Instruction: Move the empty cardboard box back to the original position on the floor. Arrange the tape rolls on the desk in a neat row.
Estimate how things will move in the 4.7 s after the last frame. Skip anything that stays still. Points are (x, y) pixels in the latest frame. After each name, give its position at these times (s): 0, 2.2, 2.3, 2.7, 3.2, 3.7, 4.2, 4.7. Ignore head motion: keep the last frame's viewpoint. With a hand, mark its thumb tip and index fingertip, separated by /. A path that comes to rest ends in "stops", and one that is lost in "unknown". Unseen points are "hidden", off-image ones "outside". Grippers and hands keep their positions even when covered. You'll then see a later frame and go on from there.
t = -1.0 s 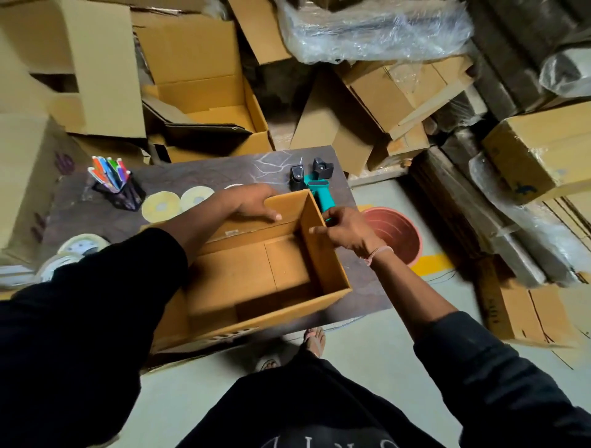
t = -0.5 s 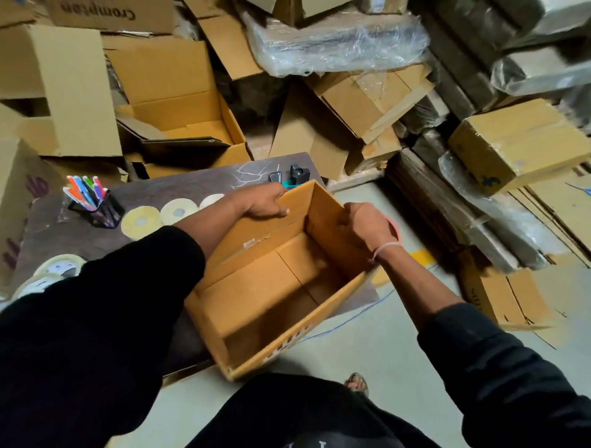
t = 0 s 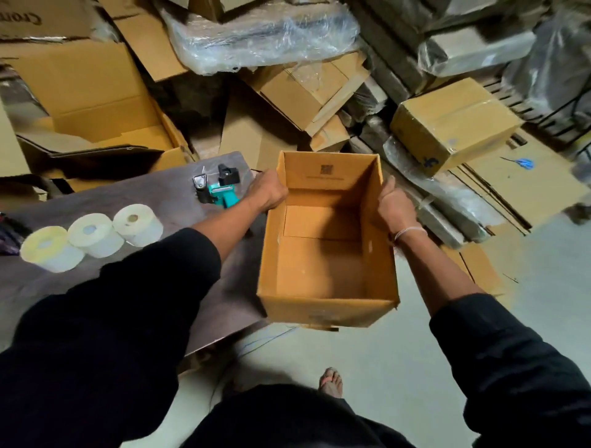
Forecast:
empty open cardboard box: (328, 240) (351, 307) (349, 308) (343, 314) stops
right hand: (381, 202)/(394, 177) (364, 327)/(358, 328) (358, 330)/(354, 328) (366, 322)/(364, 315) (387, 282)/(386, 269) (346, 245)/(348, 232) (278, 209)/(276, 199) (225, 211)/(231, 195)

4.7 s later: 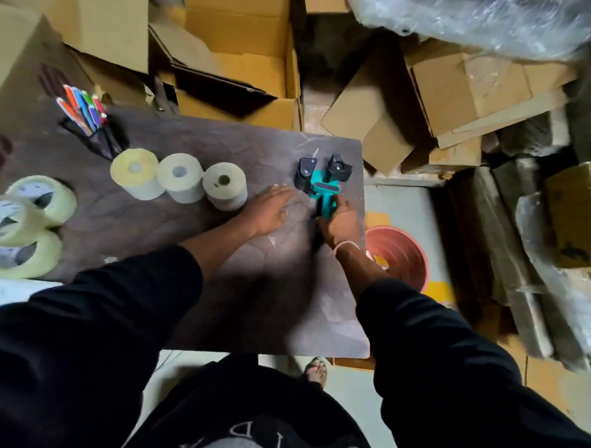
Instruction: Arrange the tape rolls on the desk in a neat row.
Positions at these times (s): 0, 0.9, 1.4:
left hand: (283, 208)/(289, 187) (186, 189)/(185, 172) (173, 185)/(171, 157)
right hand: (320, 217)/(334, 200) (210, 201)/(220, 173) (201, 186)/(208, 159)

